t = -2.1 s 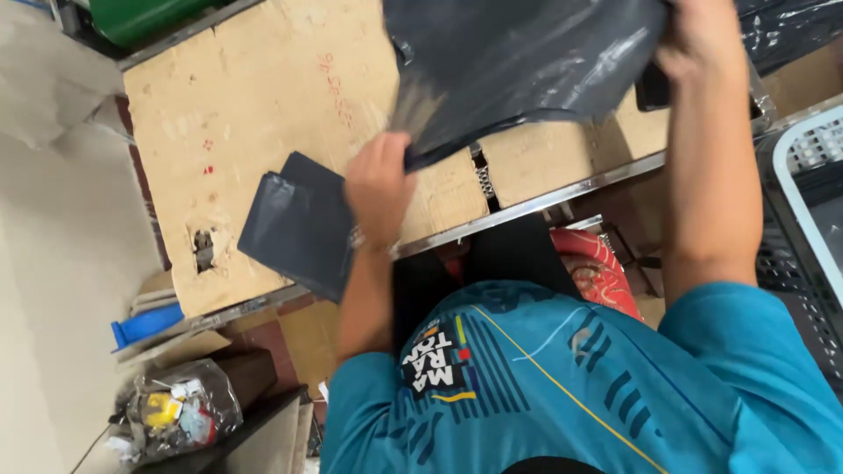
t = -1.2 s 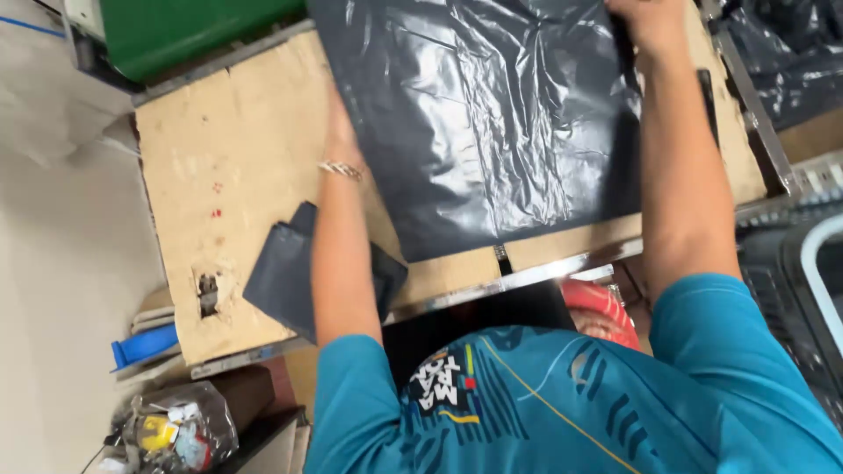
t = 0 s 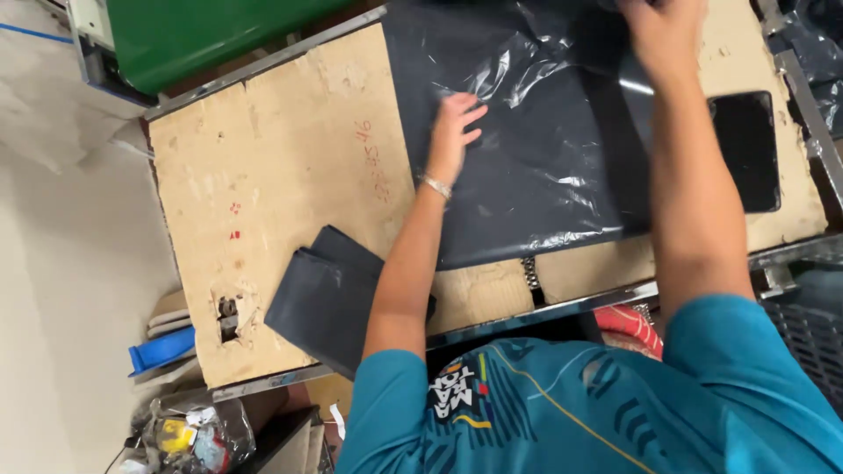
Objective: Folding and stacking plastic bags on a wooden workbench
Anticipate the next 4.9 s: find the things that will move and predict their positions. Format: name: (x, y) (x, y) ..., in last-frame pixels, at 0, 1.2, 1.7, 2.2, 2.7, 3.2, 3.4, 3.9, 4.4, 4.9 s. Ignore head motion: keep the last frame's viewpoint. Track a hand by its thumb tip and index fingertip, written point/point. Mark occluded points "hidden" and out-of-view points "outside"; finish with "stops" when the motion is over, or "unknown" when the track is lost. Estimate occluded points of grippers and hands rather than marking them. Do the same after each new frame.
folded dark gray plastic bag: (336, 300) (336, 300) (336, 300) (336, 300) (350, 305) (355, 301) (355, 356) hidden hidden hidden
dark gray plastic bag: (533, 132) (581, 216) (618, 210) (654, 242) (586, 259) (470, 319) (347, 319) (344, 322) (367, 323) (646, 321)
left hand: (437, 103)/(473, 98) (541, 285)/(530, 273) (552, 177)/(517, 178) (622, 231)/(611, 214) (266, 308)/(258, 308) (277, 306)/(261, 302) (252, 329)/(258, 311) (320, 296)/(271, 280) (330, 276)/(314, 259) (442, 407)/(416, 365)
right hand: (645, 34)/(644, 14) (529, 297)/(531, 267) (649, 274)/(626, 278) (684, 286)/(690, 277) (654, 258)/(655, 242) (514, 330)/(527, 303) (391, 330)/(398, 306) (364, 444)/(347, 400) (374, 381)/(369, 328) (752, 396)/(755, 381)

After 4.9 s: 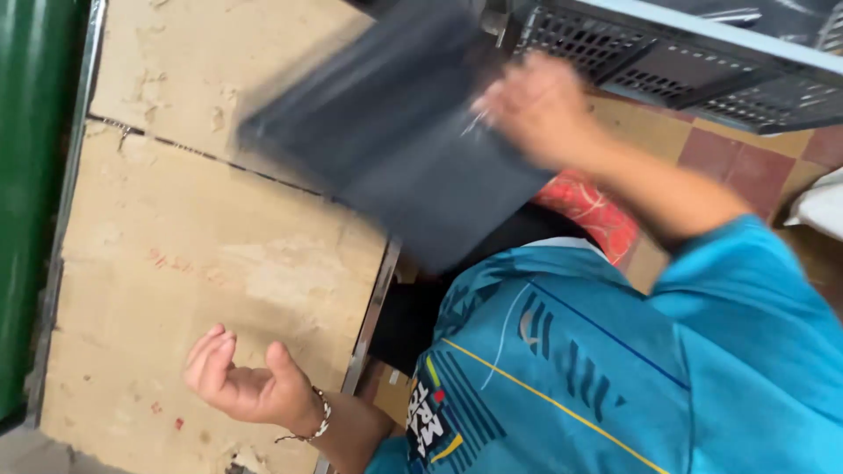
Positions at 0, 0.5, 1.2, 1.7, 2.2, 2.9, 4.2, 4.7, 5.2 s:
dark gray plastic bag: (402, 138) outside hidden hidden hidden hidden hidden hidden hidden
dark gray plastic bag: hidden hidden outside (0, 354) (266, 397) (284, 394) (283, 442) (293, 387) (303, 383)
dark gray plastic bag: hidden hidden hidden outside (239, 362) stops
left hand: (274, 347)/(227, 344) (255, 303)/(245, 298) (29, 348)/(62, 301) (57, 413)/(79, 391) (381, 448)/(403, 453) (385, 363)/(365, 364) (352, 419)/(342, 400) (280, 292)/(225, 312) (279, 318)/(260, 318)
right hand: (500, 102)/(494, 92) outside (64, 66)/(105, 97) (189, 104)/(198, 117) (338, 272)/(318, 252) (343, 282)/(313, 273) (422, 358)/(416, 352) (413, 325)/(424, 312) (319, 307)/(337, 295)

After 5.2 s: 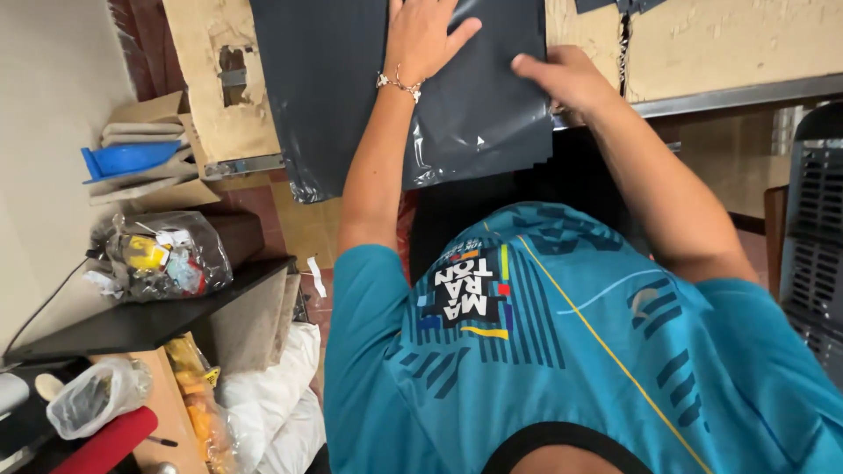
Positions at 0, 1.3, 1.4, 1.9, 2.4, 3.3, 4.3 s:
dark gray plastic bag: (408, 86) outside outside outside outside (416, 34) (426, 58)
left hand: (476, 18)/outside outside outside (309, 90)/(298, 103) outside (264, 10)/outside (349, 81)/(344, 54)
right hand: (515, 59)/(520, 75) outside outside outside outside (563, 18)/(516, 13) (474, 111)/(468, 120)

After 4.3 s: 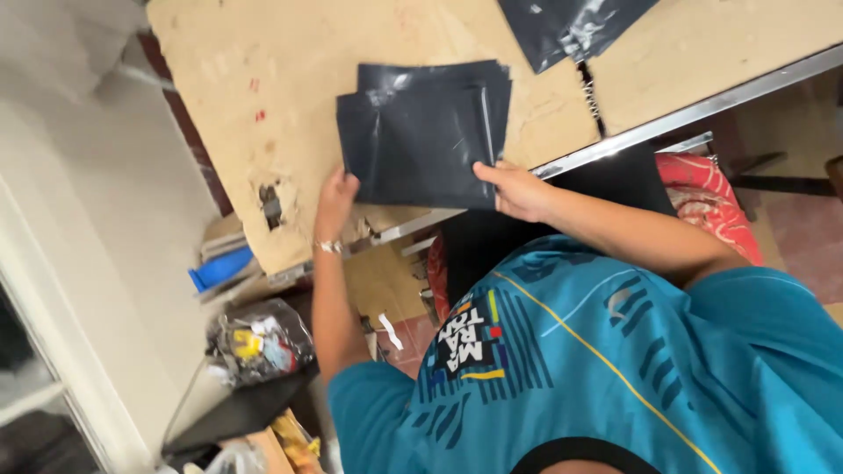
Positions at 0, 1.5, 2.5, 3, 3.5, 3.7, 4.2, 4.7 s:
dark gray plastic bag: (424, 134) (350, 171) stops
dark gray plastic bag: (573, 26) outside outside outside outside outside (600, 57) (631, 31)
left hand: (361, 180)/(353, 158) outside outside outside outside outside (453, 53)/(433, 51) (621, 132)/(601, 128)

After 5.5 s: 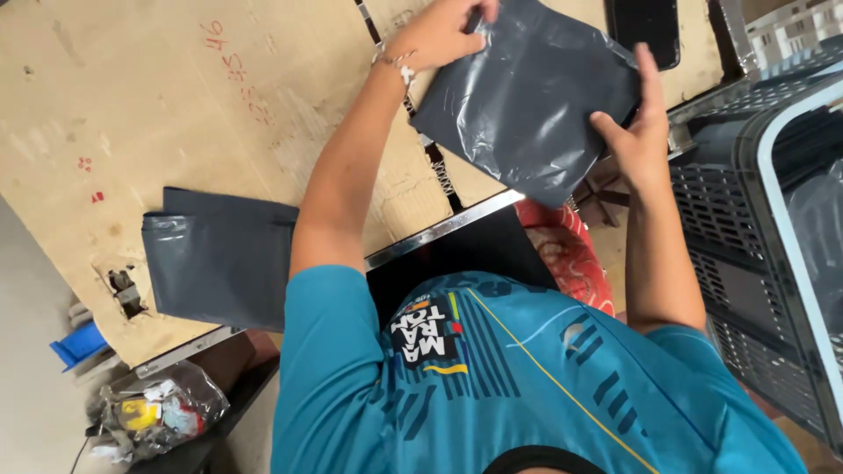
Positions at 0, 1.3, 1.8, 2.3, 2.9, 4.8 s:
dark gray plastic bag: (529, 103) (308, 229) (323, 168) (231, 259) (222, 242) outside
left hand: (479, 43)/(482, 29) (160, 307)/(176, 278) unknown
right hand: (594, 115)/(637, 54) (394, 157)/(424, 157) (332, 126)/(341, 98) (221, 214)/(236, 211) (261, 339)/(224, 305) outside

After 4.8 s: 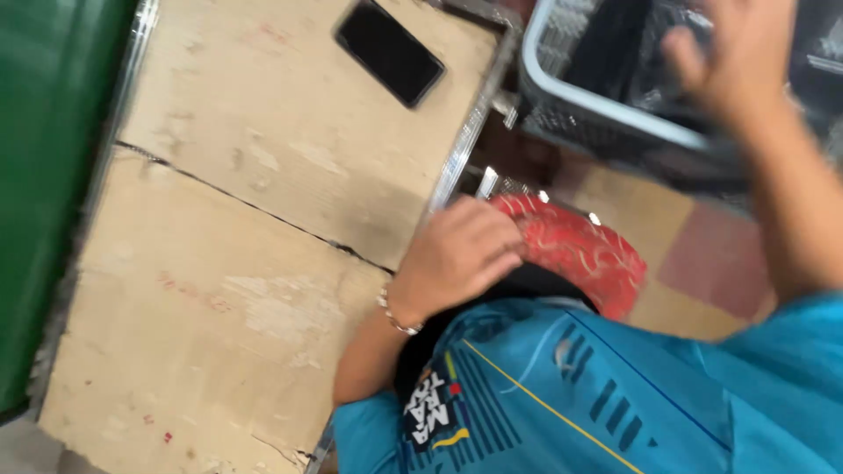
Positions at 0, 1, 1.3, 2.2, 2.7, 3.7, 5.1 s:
left hand: (522, 253)/(517, 241) (124, 330)/(137, 320) (53, 298)/(69, 275) (391, 433)/(369, 435) unknown
right hand: (676, 36)/(695, 2) (202, 182)/(186, 164) (133, 100)/(144, 108) (280, 367)/(242, 357) (215, 316)/(212, 303) (308, 294)/(277, 276) (287, 335)/(279, 351)

